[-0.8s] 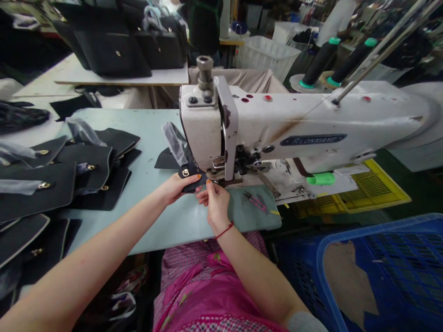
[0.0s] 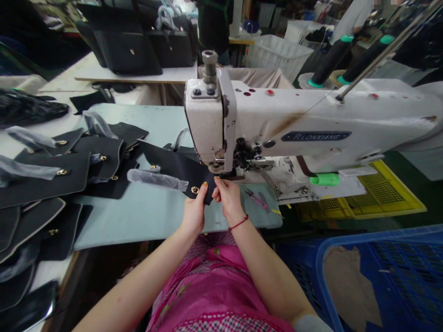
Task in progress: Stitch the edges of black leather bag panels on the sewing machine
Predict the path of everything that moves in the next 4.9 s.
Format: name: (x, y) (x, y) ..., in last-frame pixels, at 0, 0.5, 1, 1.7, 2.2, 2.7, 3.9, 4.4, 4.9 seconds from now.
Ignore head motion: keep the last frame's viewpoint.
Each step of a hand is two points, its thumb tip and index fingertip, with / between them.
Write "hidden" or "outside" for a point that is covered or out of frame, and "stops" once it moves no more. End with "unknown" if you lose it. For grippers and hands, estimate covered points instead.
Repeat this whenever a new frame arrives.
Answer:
black leather panel with wrapped handle: (176, 170) (182, 185) (181, 190) (181, 190) (181, 190) (194, 190) (178, 192) (180, 188) (180, 192)
black leather panel with wrapped handle: (181, 150) (181, 150) (183, 159) (167, 151) (147, 121) (227, 90) hidden hidden hidden
pink thread snips: (258, 198) (258, 198) (255, 195) (211, 184) (244, 203) (249, 192) stops
left hand: (207, 184)/(206, 182) (219, 194)/(222, 195) (185, 161)/(191, 149) (175, 158)/(189, 144) (137, 116)/(139, 115) (186, 165)/(191, 164) (199, 196)/(200, 189) (197, 188)/(199, 182) (196, 185)/(198, 177)
right hand: (215, 176)/(214, 191) (231, 183)/(228, 191) (259, 199)/(257, 197) (214, 191)/(216, 190) (243, 210)/(241, 206) (231, 194)/(226, 196) (217, 183)/(220, 196) (216, 186)/(224, 199) (217, 194)/(220, 205)

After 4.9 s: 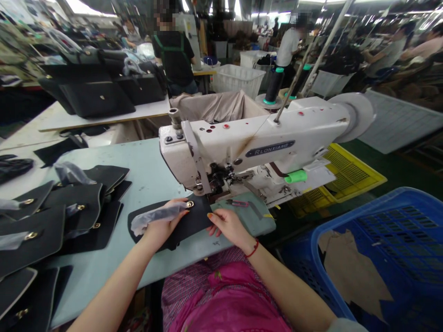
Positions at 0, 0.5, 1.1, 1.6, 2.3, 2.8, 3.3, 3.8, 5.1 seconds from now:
black leather panel with wrapped handle: (171, 221) (172, 222) (169, 218) (169, 219) (164, 218) (166, 218) (171, 209) stops
left hand: (186, 210)/(186, 202) (185, 209)/(186, 204) (187, 213)/(188, 207) (187, 213)/(189, 208) (185, 209)/(188, 205) (184, 197)/(186, 192) (190, 213)/(185, 225) (200, 202)/(196, 218) (201, 197)/(198, 210)
right hand: (207, 214)/(212, 224) (207, 214)/(211, 226) (208, 216)/(213, 230) (209, 216)/(215, 229) (207, 211)/(213, 226) (205, 202)/(210, 218) (202, 197)/(206, 213) (203, 199)/(206, 212) (222, 225)/(220, 229)

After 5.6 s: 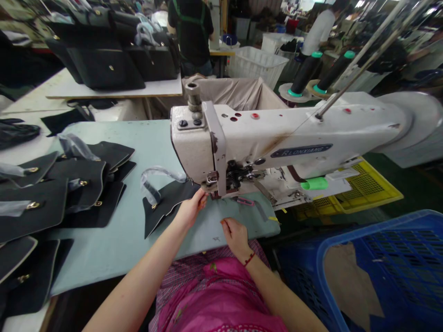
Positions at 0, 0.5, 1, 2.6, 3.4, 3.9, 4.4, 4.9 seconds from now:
black leather panel with wrapped handle: (171, 200) (174, 220) (189, 233) (207, 233) (208, 250) (211, 257) (209, 241) (206, 228)
left hand: (206, 189)/(204, 200) (205, 190)/(211, 197) (195, 201)/(200, 199) (188, 212)/(184, 198) unknown
right hand: (224, 222)/(221, 225) (226, 223)/(222, 225) (215, 207)/(207, 211) (213, 227)/(218, 233) (217, 231)/(218, 240) (217, 231)/(216, 238) (215, 220)/(213, 226) (212, 207)/(211, 215)

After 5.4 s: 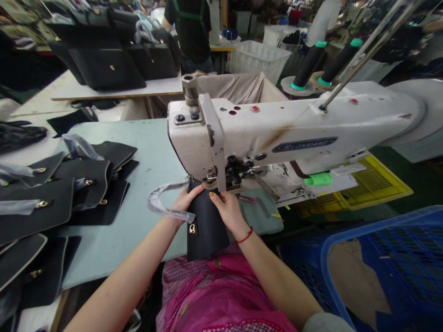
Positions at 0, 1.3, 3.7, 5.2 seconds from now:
black leather panel with wrapped handle: (205, 212) (190, 199) (192, 198) (201, 199)
left hand: (205, 187)/(205, 186) (202, 182)/(203, 171) (201, 180)/(199, 173) unknown
right hand: (211, 194)/(214, 205) (212, 188)/(210, 201) (222, 207)/(216, 210) (210, 198)/(212, 209)

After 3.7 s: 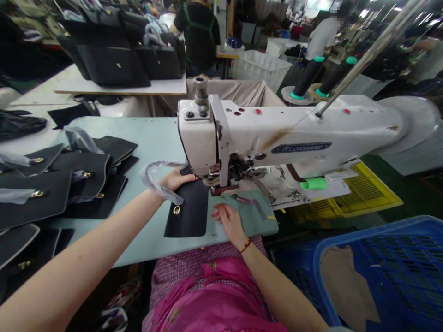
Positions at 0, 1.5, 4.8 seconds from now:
black leather panel with wrapped handle: (190, 196) (199, 197) (204, 200)
right hand: (219, 207)/(213, 209) (208, 196)/(209, 208) (221, 190)/(227, 197)

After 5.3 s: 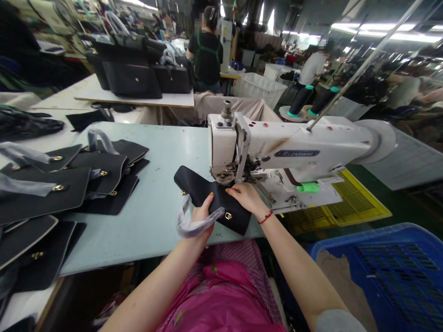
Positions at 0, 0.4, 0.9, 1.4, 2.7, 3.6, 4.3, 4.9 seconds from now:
black leather panel with wrapped handle: (213, 199) (210, 195) (209, 190) (203, 188) (204, 193) (205, 191) (199, 184) (196, 181)
right hand: (227, 190)/(232, 199) (226, 189)/(229, 199) (221, 192)/(221, 203) (218, 206)/(215, 210) (221, 204)/(218, 217) (221, 203)/(221, 214) (223, 201)/(217, 207) (223, 217)/(220, 222)

